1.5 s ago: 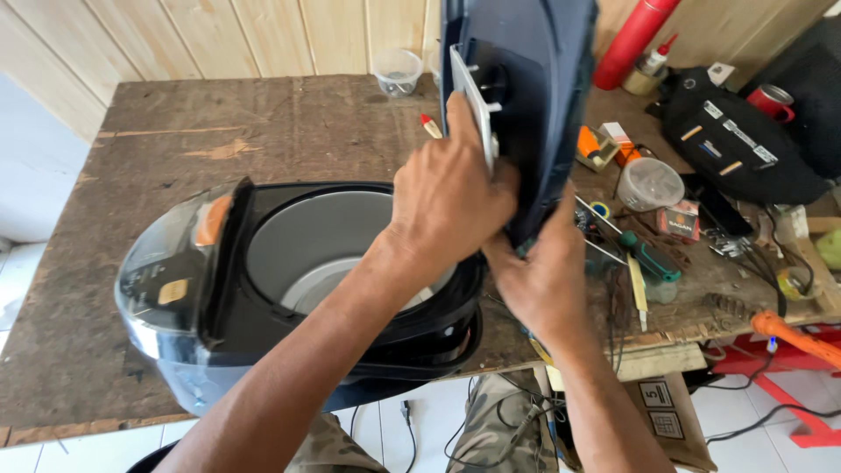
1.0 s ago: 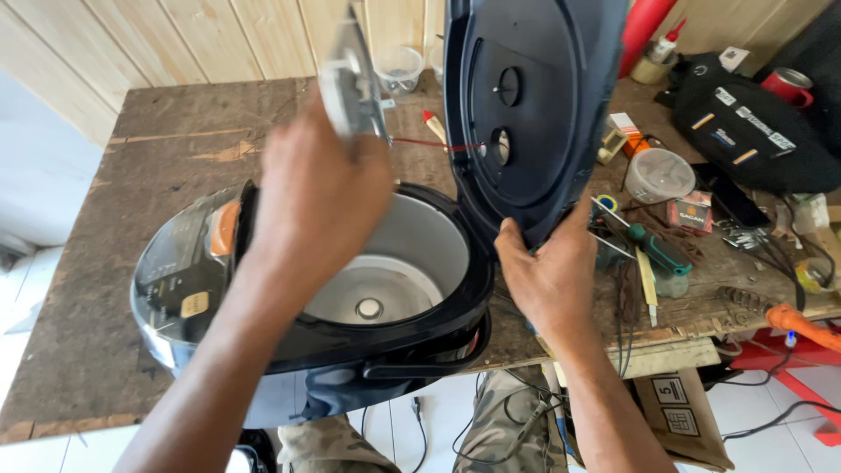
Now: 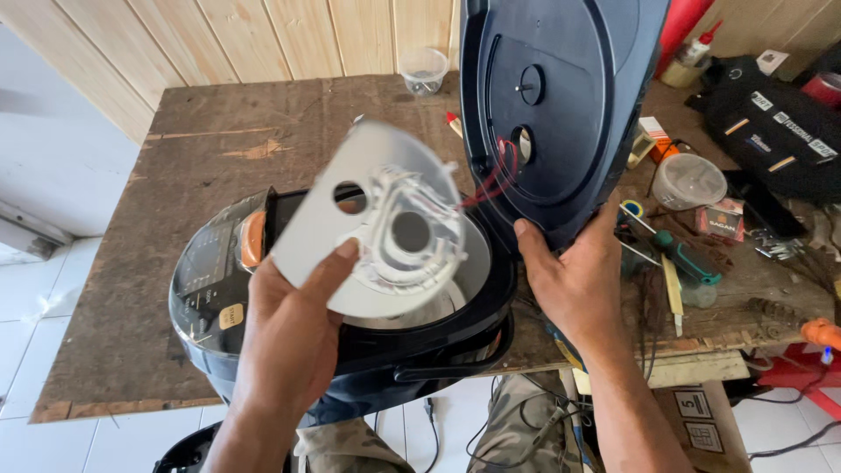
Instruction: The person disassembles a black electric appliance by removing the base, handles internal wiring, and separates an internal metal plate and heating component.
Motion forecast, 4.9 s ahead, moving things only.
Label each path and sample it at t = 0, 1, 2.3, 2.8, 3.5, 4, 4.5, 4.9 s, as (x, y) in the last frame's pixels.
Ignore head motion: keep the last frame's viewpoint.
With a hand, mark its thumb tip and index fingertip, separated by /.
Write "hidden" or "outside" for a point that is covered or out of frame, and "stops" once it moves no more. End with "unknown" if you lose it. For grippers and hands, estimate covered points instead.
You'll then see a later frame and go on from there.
silver metal heating plate: (371, 221) (362, 204) (379, 203) (395, 216) (395, 215) (395, 215) (373, 256) (394, 191)
left hand: (355, 252)/(355, 211) (334, 254)/(331, 224) (398, 216)/(379, 163) (384, 224)/(374, 223) (377, 228)/(362, 225) (373, 228)/(371, 221) (384, 211)/(375, 191) (375, 190)/(313, 111)
right hand: (527, 231)/(576, 187) (457, 212)/(440, 207) (438, 223)/(431, 216) (458, 216)/(452, 211) (501, 207)/(491, 208) (444, 219)/(438, 208) (421, 240)/(419, 230) (458, 222)/(461, 207)

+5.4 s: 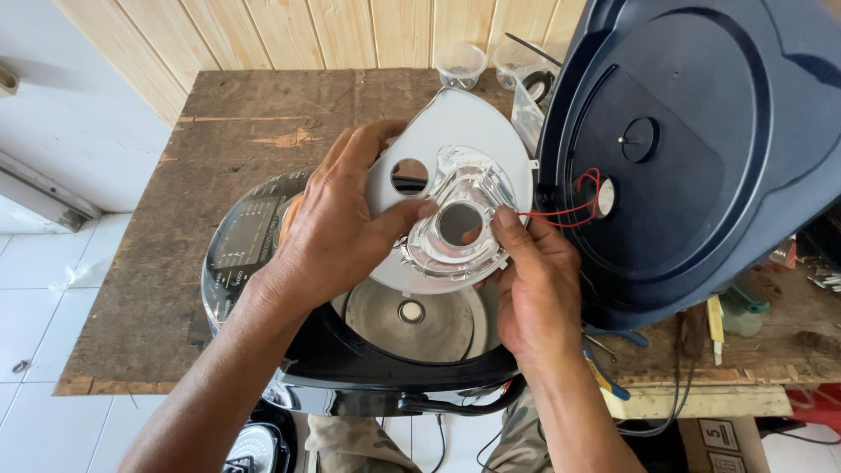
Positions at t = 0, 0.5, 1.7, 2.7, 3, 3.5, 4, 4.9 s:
silver metal heating plate: (447, 194) (441, 183) (468, 159) (466, 158) (456, 163) (451, 167) (449, 167) (450, 181)
left hand: (432, 209)/(404, 134) (421, 207)/(397, 129) (372, 176)/(374, 136) (368, 171)/(374, 133) (405, 181)/(378, 144) (408, 189)/(374, 160) (402, 184)/(376, 162) (409, 194)/(388, 176)
right hand: (504, 219)/(489, 219) (491, 240)/(483, 220) (498, 238)/(500, 210) (499, 237)/(497, 211) (492, 240)/(489, 213) (490, 239)/(486, 213) (503, 230)/(491, 212) (559, 219)/(500, 205)

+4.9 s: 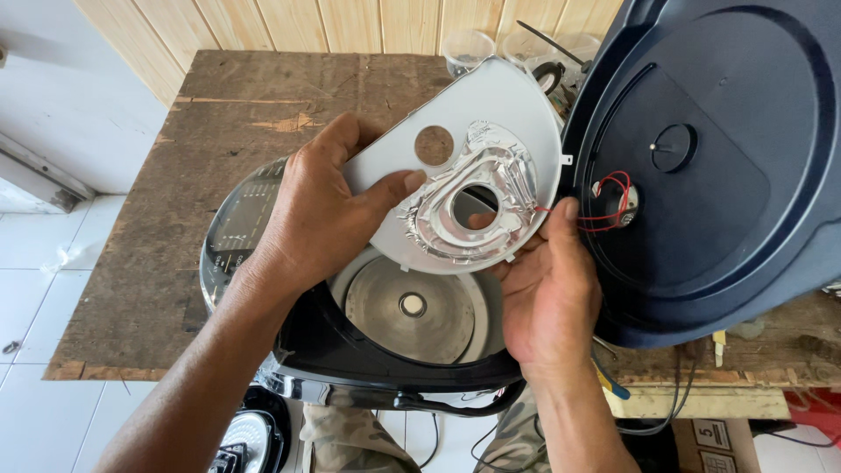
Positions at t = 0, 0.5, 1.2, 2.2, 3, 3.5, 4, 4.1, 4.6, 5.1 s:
silver metal heating plate: (460, 171) (456, 179) (443, 171) (432, 159) (435, 159) (423, 166) (414, 170) (413, 174) (409, 235) (376, 167)
left hand: (418, 183)/(395, 164) (402, 166)/(390, 176) (365, 149)/(367, 164) (351, 142)/(351, 163) (354, 140)/(353, 163) (348, 145)/(351, 160) (346, 141)/(351, 146) (344, 143)/(350, 143) (360, 179)/(373, 168) (306, 303)/(287, 266)
right hand: (573, 214)/(510, 198) (573, 215)/(506, 205) (581, 218)/(538, 205) (557, 222)/(546, 222) (558, 222)/(545, 218) (505, 243)/(505, 200) (550, 428)/(552, 406) (576, 429)/(596, 406) (541, 324)/(564, 283) (547, 297)/(567, 270)

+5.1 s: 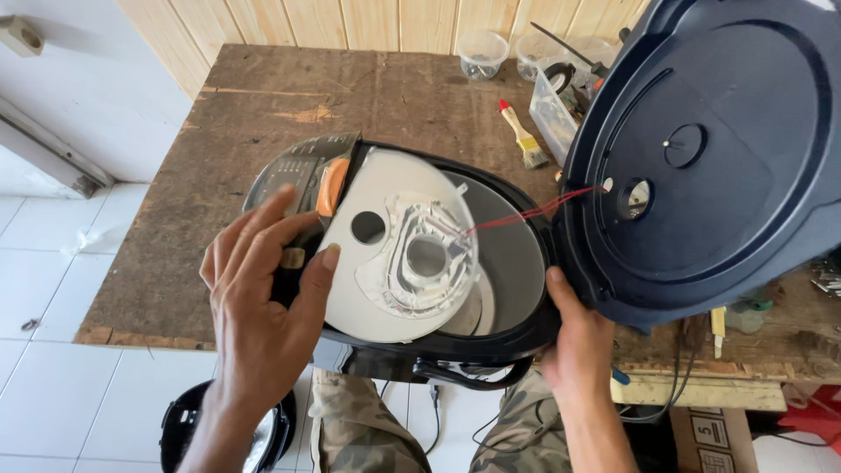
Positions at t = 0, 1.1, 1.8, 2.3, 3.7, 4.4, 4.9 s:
black rice cooker with hinged lid: (407, 263) (410, 157) (410, 153) (416, 154) stops
left hand: (335, 264)/(319, 230) (329, 158)/(267, 112) (345, 149)/(294, 112) (381, 166)/(346, 118) (388, 300)/(356, 262) (395, 305)/(379, 273) (397, 301)/(352, 264)
right hand: (553, 279)/(573, 256) (558, 162)/(564, 154) (517, 153)/(557, 143) (524, 163)/(540, 148) (517, 307)/(539, 281) (487, 317)/(482, 310) (480, 298)/(485, 287)

